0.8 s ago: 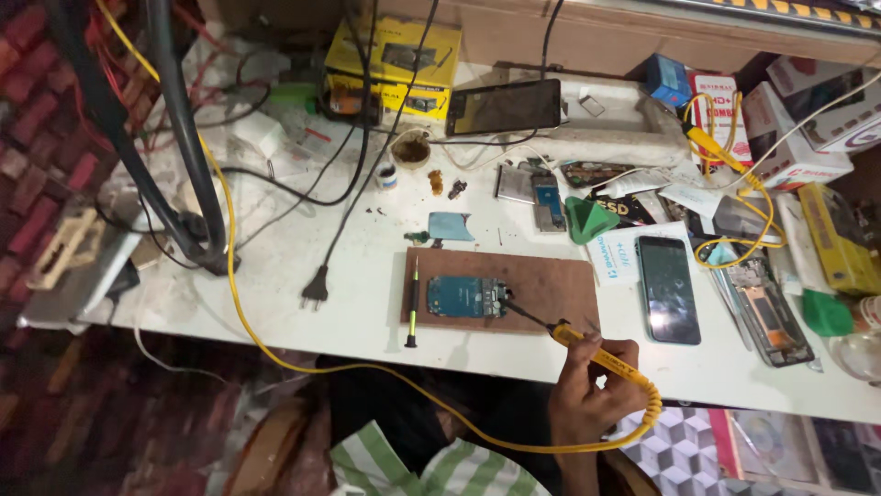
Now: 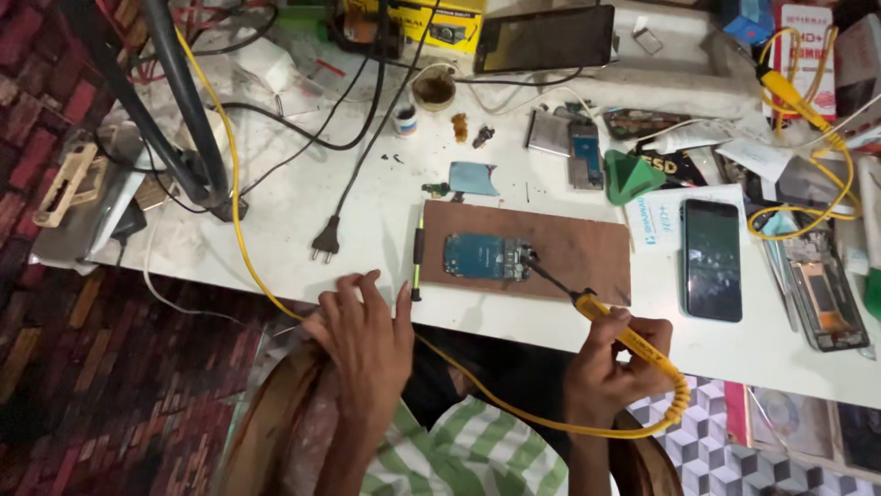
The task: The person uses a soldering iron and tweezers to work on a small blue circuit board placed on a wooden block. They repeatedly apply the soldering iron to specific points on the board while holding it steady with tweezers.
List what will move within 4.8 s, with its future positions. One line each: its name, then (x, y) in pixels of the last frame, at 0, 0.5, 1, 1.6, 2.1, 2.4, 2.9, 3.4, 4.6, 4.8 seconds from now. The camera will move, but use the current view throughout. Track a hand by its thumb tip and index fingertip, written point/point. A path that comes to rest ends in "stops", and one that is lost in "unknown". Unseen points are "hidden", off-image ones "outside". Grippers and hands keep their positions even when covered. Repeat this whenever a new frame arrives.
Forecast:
yellow soldering iron: (606, 318) (608, 316) (658, 317) (632, 319) (632, 321) (635, 323) (629, 329) (624, 339) (620, 291) (610, 279)
black and green precision screwdriver: (417, 258) (412, 266) (381, 274) (412, 255) (446, 215) (434, 216) (432, 222) (443, 225) (466, 222) (455, 221)
left hand: (412, 295)/(373, 275) (420, 284)/(403, 286) (382, 271)/(371, 275) (421, 241)/(415, 225) (459, 210)/(451, 207) (450, 208)/(443, 205) (452, 217)/(441, 212) (466, 222)/(445, 231) (468, 223)/(464, 195) (468, 219)/(462, 189)
right hand: (620, 310)/(615, 335) (626, 309)/(620, 331) (692, 326)/(668, 325) (680, 329)/(649, 326) (680, 326)/(650, 323) (657, 315)/(652, 322) (669, 336)/(655, 335) (671, 340)/(646, 346) (618, 273)/(616, 288) (612, 260)/(611, 271)

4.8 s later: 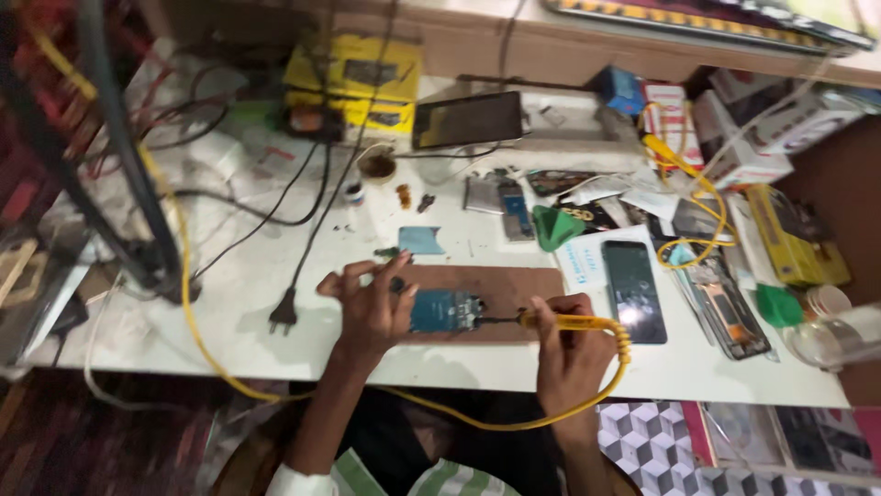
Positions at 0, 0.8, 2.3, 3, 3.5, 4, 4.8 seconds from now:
yellow soldering iron: (545, 320) (628, 289) (485, 204) stops
black and green precision screwdriver: (401, 288) (404, 283) (395, 279) (392, 279) (393, 276) (391, 275) (384, 274)
left hand: (414, 284)/(404, 257) (418, 280)/(405, 251) (410, 276)/(400, 252) (409, 276)/(398, 252) (409, 272)/(396, 249) (408, 272)/(395, 249) (400, 271)/(385, 250)
right hand: (543, 303)/(545, 312) (666, 286)/(655, 286) (486, 202)/(482, 195) (485, 203)/(480, 195) (487, 203)/(481, 198) stops

